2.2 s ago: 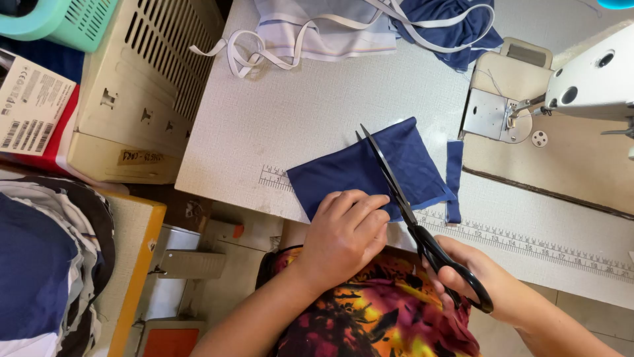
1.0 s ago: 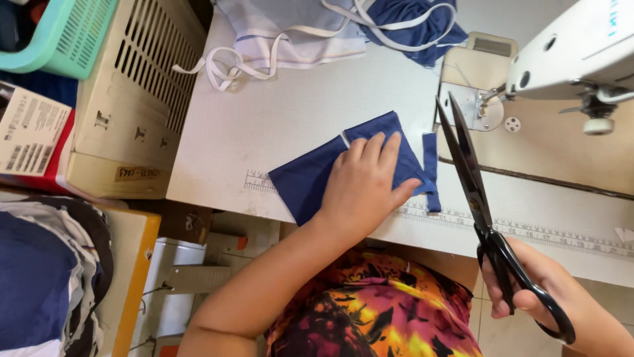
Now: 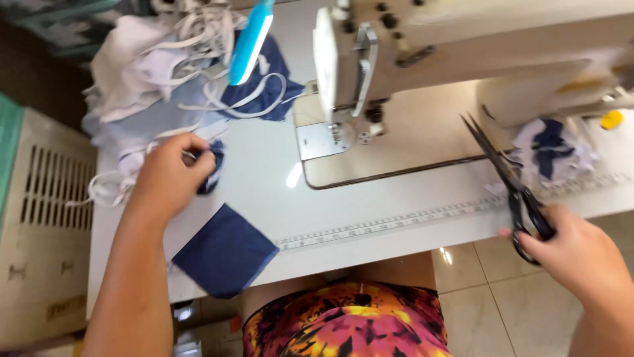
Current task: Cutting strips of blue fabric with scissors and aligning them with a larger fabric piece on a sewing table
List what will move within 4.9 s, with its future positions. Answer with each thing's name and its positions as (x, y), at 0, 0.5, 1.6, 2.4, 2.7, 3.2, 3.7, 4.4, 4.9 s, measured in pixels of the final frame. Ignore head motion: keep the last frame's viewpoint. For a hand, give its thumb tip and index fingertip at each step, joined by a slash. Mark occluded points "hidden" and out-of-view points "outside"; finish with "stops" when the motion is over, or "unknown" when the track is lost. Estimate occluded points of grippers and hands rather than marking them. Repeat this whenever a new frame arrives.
black-handled scissors: (513, 188) (448, 121) (443, 123) stops
navy and light blue fabric panel: (225, 251) (225, 251) (229, 244) (227, 241) (225, 240) (228, 240) (251, 224) (254, 208) (261, 211)
navy fabric offcut: (211, 164) (444, 176) hidden hidden hidden hidden hidden hidden hidden
narrow navy fabric strip: (209, 182) (426, 194) hidden hidden hidden hidden hidden hidden hidden
left hand: (210, 159)/(210, 154) (450, 173)/(444, 166) (264, 276)/(252, 268) (244, 257)/(246, 259) (237, 253)/(241, 256) (241, 254)/(244, 255) (176, 181)/(176, 181) (291, 278)/(275, 271) (279, 267)/(276, 267)
right hand: (513, 237)/(538, 230) (446, 170)/(468, 145) (325, 238)/(315, 232) (277, 251)/(268, 248) (268, 253)/(261, 253) (272, 254)/(268, 246) (308, 237)/(306, 232) (307, 234)/(306, 229) (315, 246)/(314, 240)

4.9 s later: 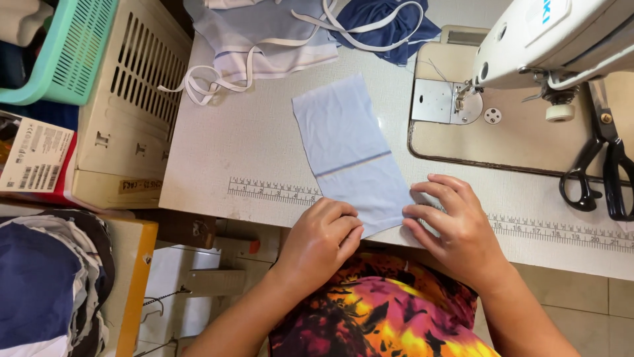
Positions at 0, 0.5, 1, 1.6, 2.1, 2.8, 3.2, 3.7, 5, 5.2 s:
navy and light blue fabric panel: (351, 161) (352, 159) (352, 158) (351, 159) (350, 158) (345, 165) (340, 156) (335, 147) (433, 175) (433, 176)
left hand: (363, 227)/(359, 226) (359, 234)/(355, 232) (359, 227)/(358, 225) (353, 240)/(359, 225) (355, 232)/(359, 226) (305, 150)/(308, 145) (307, 135)/(307, 119) (379, 219)/(352, 161) (431, 111)/(438, 107) (450, 146)/(467, 114)
right hand: (409, 219)/(409, 212) (409, 215)/(406, 212) (399, 227)/(406, 214) (407, 217)/(404, 214) (395, 232)/(404, 213) (377, 132)/(374, 125) (366, 120)/(366, 113) (375, 186)/(368, 186) (407, 255)/(398, 228) (434, 231)/(438, 202)

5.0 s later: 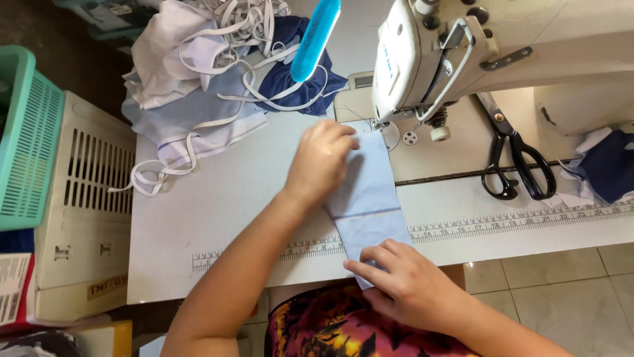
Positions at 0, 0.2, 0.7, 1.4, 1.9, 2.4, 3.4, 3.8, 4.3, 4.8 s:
left hand: (350, 152)/(355, 147) (378, 176)/(381, 146) (373, 180)/(375, 161) (371, 175)/(376, 153) (370, 174)/(374, 151) (372, 172)/(374, 145) (370, 173)/(375, 145) (370, 173)/(374, 143) (369, 175)/(370, 151) (369, 170)/(373, 145)
right hand: (365, 286)/(348, 264) (377, 258)/(372, 232) (390, 175)/(384, 159) (387, 201)/(396, 201) (386, 217)/(385, 191) (387, 227)/(380, 207) (387, 227)/(381, 209) (387, 227)/(381, 209) (388, 230)/(383, 208) (389, 224)/(384, 204)

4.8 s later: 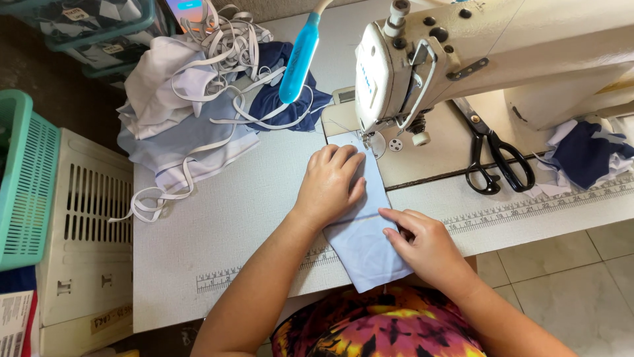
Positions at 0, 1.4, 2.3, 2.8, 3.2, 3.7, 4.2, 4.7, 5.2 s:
right hand: (385, 230)/(378, 211) (406, 153)/(375, 143) (404, 141)/(372, 137) (406, 155)/(368, 155) (404, 157)/(371, 156) (409, 168)/(382, 156) (390, 232)/(401, 233) (396, 245)/(387, 226) (393, 252)/(384, 231)

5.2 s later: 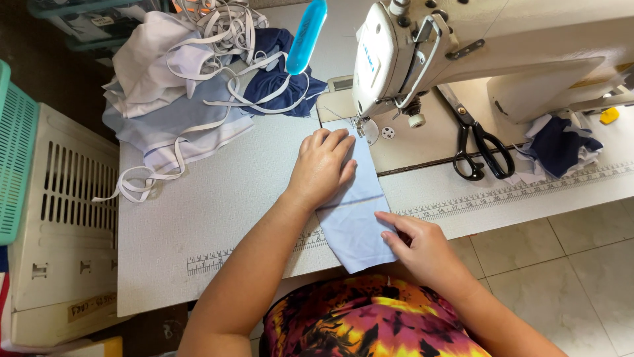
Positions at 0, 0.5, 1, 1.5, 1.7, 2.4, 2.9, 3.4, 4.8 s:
navy and light blue fabric panel: (355, 199) (353, 198) (353, 197) (353, 198) (354, 198) (352, 200) (357, 219) (361, 228) (398, 196)
left hand: (352, 163)/(352, 139) (355, 161)/(354, 135) (346, 156)/(347, 139) (347, 158)/(347, 142) (350, 165)/(350, 145) (355, 172)/(354, 144) (355, 189)/(349, 170) (357, 174)/(367, 167) (326, 171)/(327, 165)
right hand: (385, 232)/(376, 212) (386, 232)/(380, 212) (386, 233)/(377, 216) (384, 237)/(375, 220) (385, 238)/(375, 221) (385, 238)/(375, 229) (394, 263)/(382, 249) (417, 270)/(419, 251) (469, 197)/(473, 186)

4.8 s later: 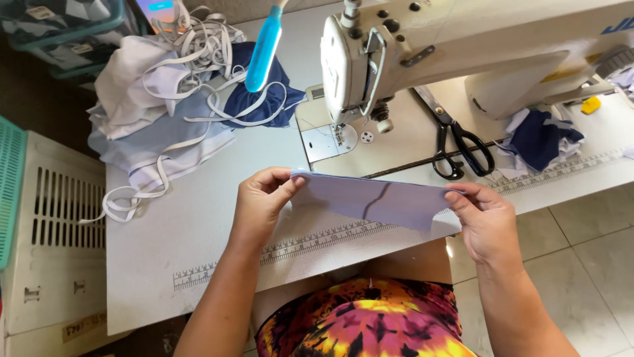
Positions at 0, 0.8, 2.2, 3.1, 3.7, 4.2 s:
navy and light blue fabric panel: (376, 200) (380, 188) (301, 246) (346, 248) (346, 245) (370, 211)
left hand: (302, 181)/(303, 175) (296, 173)/(297, 165) (271, 192)/(283, 180) (352, 220)/(359, 210) (355, 216)/(362, 189) (358, 231)/(357, 215)
right hand: (449, 197)/(452, 186) (464, 192)/(466, 186) (352, 317)/(344, 313) (359, 238)/(362, 233) (363, 228)/(366, 220) (392, 208)/(393, 202)

